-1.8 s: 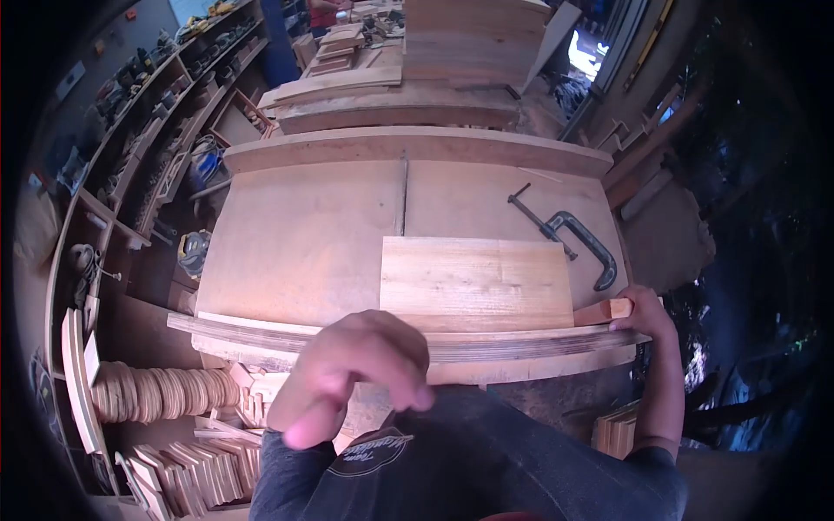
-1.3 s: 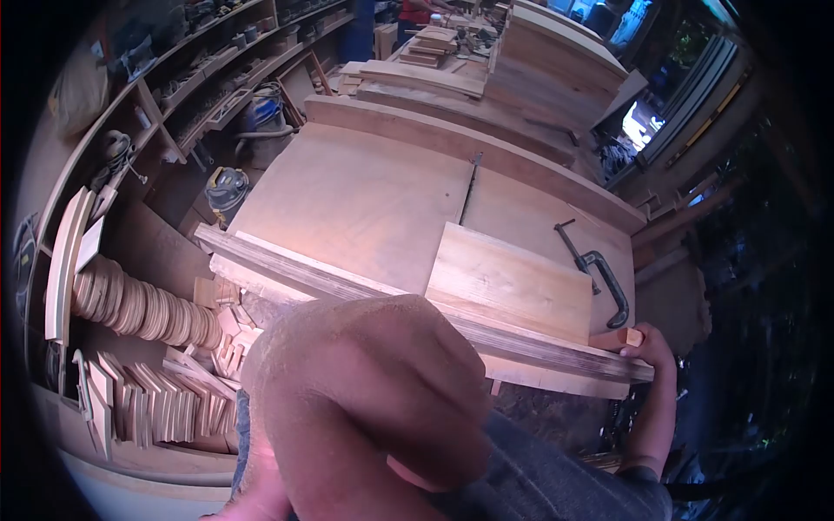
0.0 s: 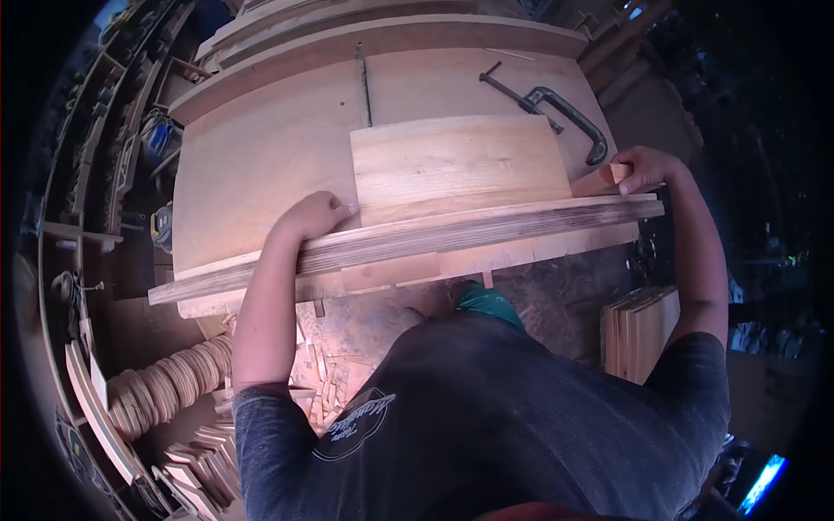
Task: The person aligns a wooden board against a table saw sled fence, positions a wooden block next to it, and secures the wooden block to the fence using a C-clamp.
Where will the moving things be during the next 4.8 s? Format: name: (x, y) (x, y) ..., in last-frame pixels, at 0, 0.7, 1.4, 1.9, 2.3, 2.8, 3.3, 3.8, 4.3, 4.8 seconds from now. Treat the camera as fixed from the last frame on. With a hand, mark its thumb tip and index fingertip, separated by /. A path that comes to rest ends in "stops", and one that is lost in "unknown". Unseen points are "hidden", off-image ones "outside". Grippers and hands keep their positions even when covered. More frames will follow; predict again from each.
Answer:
wide pale wooden board: (460, 165) (462, 166) (463, 191) (465, 202) (469, 209) (473, 209) (468, 181) (458, 175) stops
thin pale wooden stick: (511, 53) (511, 53) (511, 53) (511, 53) (511, 53) (511, 53) (511, 53) (499, 55) (384, 94) (377, 99)
left hand: (356, 205)/(335, 209) (380, 210)/(366, 190) (382, 206)/(366, 186) (381, 209)/(363, 192) (380, 208)/(362, 199) (380, 213)/(363, 195) (387, 213)/(367, 197) (436, 215)/(412, 216) stops
right hand: (623, 196)/(612, 167) (607, 162)/(588, 174) (561, 168)/(565, 176) (561, 169)/(551, 169) (569, 174)/(557, 174) (569, 175)/(559, 176) (562, 140)/(575, 141) (512, 54)/(509, 51) (391, 92)/(385, 90) (385, 98)/(381, 95)

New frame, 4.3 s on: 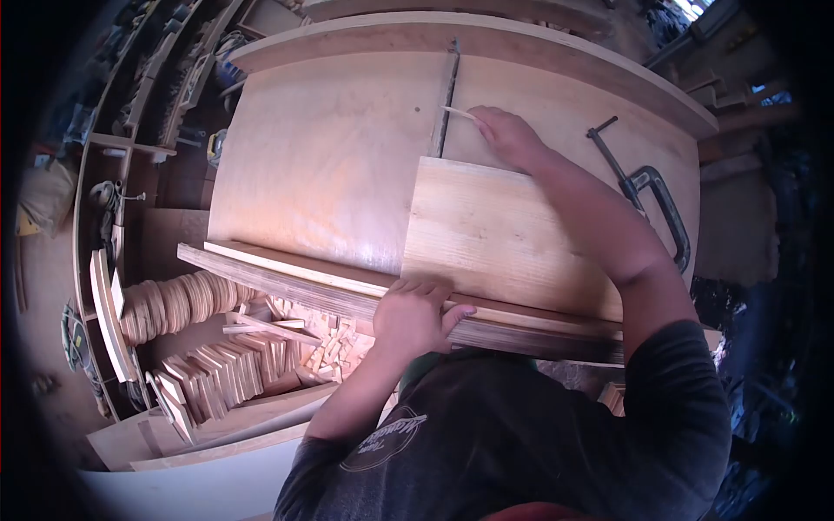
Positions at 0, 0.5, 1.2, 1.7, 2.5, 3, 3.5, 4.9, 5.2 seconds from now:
thin pale wooden stick: (469, 116) (461, 116) (457, 121) (459, 129) (456, 144) stops
left hand: (469, 304)/(446, 290) (464, 300)/(445, 295) (413, 246)/(394, 220) (421, 231)/(413, 216) stops
right hand: (477, 119)/(471, 112) (469, 121)/(466, 114) (469, 123)/(466, 117) (472, 126)/(464, 119) (474, 136)/(459, 125) stops

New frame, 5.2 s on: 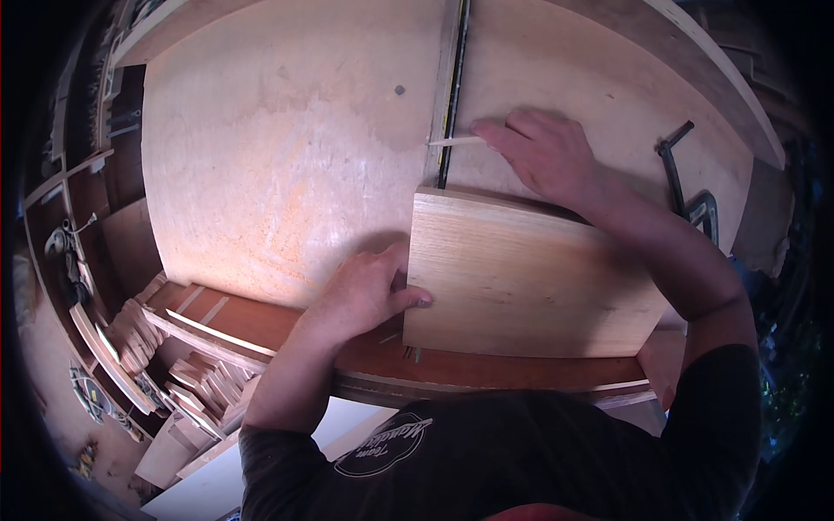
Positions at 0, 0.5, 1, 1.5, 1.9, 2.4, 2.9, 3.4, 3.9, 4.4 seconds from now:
wide pale wooden board: (534, 280) (552, 296) (557, 306) (563, 283) (556, 275) (550, 278) (546, 283) (545, 291) (563, 291) (561, 282)
thin pale wooden stick: (470, 139) (475, 133) (615, 141) stops
left hand: (426, 295)/(409, 260) (433, 299)/(420, 264) (434, 276)/(411, 231) (571, 299)/(587, 232) (564, 292)/(580, 219) (562, 295)/(575, 221) (570, 291)/(579, 214) (572, 289)/(581, 212) (578, 284)/(593, 217) (571, 265)/(581, 212)
right hand: (505, 141)/(481, 124) (509, 147)/(509, 133) (689, 409)/(715, 381) (499, 418)/(513, 415) (498, 398)/(499, 396) (498, 384)/(498, 382) (501, 379)/(508, 358) (507, 368)/(514, 346) (542, 468)/(533, 457) (544, 335)/(568, 347)

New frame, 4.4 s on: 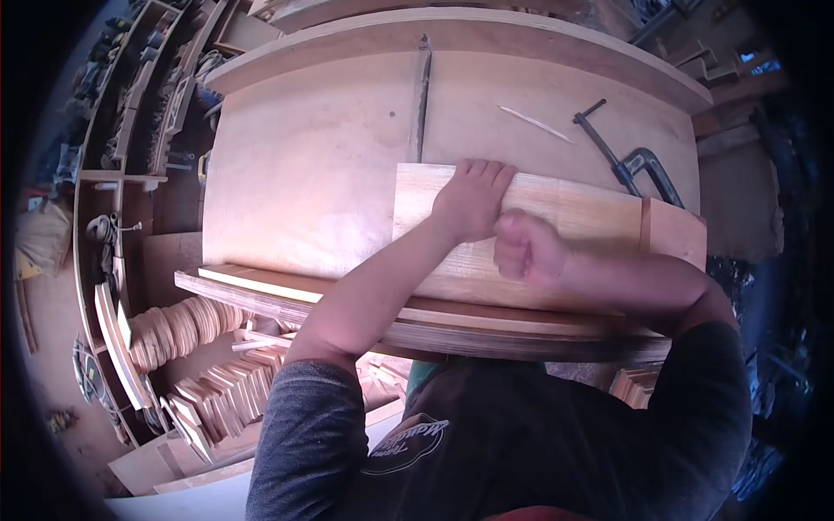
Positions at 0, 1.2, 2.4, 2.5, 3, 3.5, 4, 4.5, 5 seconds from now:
wide pale wooden board: (524, 241) (497, 216) (485, 212) (485, 211) (484, 210) (483, 212) (487, 229) (502, 235) (510, 232)
left hand: (513, 201)/(507, 160) (408, 221)/(389, 204) (417, 226)/(394, 206) (416, 224)/(394, 206) (415, 224)/(393, 208) (418, 224)/(394, 206) (412, 219)/(390, 188) (349, 376)/(338, 362) (364, 334)/(352, 315)
right hand: (494, 242)/(520, 254) (509, 205)/(509, 166) (505, 204)/(507, 169) (504, 204)/(508, 169) (504, 202)/(507, 170) (504, 203)/(506, 170) (502, 202)/(503, 165) (505, 197)/(505, 163) (506, 197)/(517, 168)

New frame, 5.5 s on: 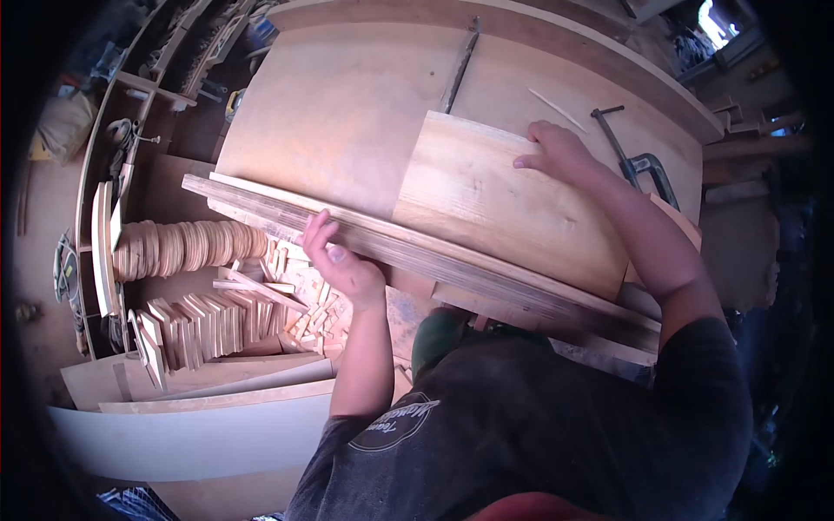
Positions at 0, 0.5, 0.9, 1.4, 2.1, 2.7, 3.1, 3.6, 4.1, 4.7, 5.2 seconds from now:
wide pale wooden board: (515, 202) (512, 192) (506, 173) (499, 163) (495, 167) (493, 164) (488, 165) (499, 186) (520, 203) (507, 175) (498, 170)
left hand: (334, 244)/(335, 220) (226, 265)/(233, 243) (233, 237)/(253, 224) (223, 236)/(244, 226) (214, 166)/(209, 165) (419, 197)/(407, 180) (413, 199)/(408, 184) (418, 195)/(427, 169) (418, 199)/(429, 178) (414, 197)/(413, 178) (408, 202)/(406, 180)
right hand: (521, 161)/(538, 140) (521, 161)/(537, 141) (521, 165)/(535, 143) (517, 159)/(535, 143) (518, 162)/(533, 141) (518, 161)/(524, 136) (520, 161)/(526, 137) (523, 162)/(530, 141) (532, 173)/(540, 141) (530, 177)/(539, 140) (535, 181)/(539, 144)

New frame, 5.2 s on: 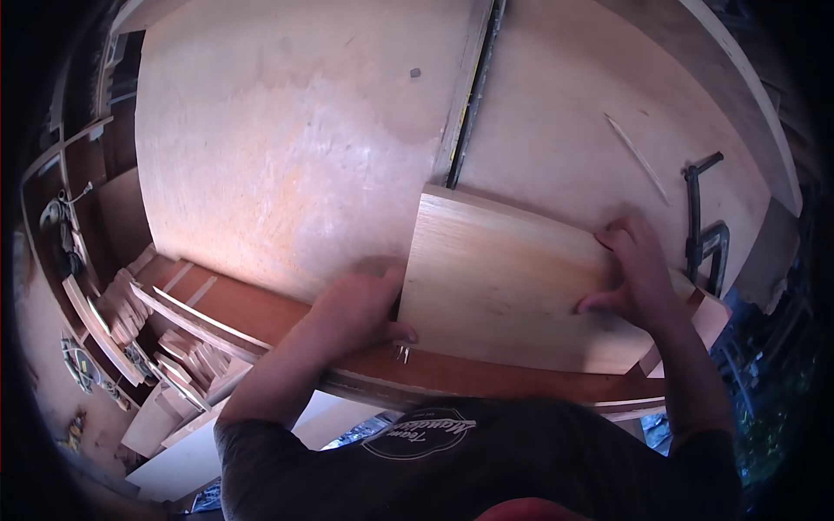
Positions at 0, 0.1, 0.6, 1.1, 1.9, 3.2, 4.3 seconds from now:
wide pale wooden board: (537, 287) (536, 287) (533, 284) (532, 284) (533, 287) (560, 299) (542, 289)
reddish wooden block: (704, 320) (704, 320) (704, 320) (704, 320) (704, 320) (742, 262) (743, 235)
left hand: (411, 330)/(399, 276) (410, 332)/(399, 277) (413, 331)/(398, 278) (410, 331)/(397, 281) (410, 329)/(403, 281) (419, 337)/(420, 284) (411, 332)/(400, 285)
right hand: (582, 308)/(604, 236) (582, 307)/(604, 235) (581, 308)/(602, 235) (582, 309)/(603, 236) (582, 309)/(603, 235) (723, 275)/(749, 241) (725, 283)/(738, 276)

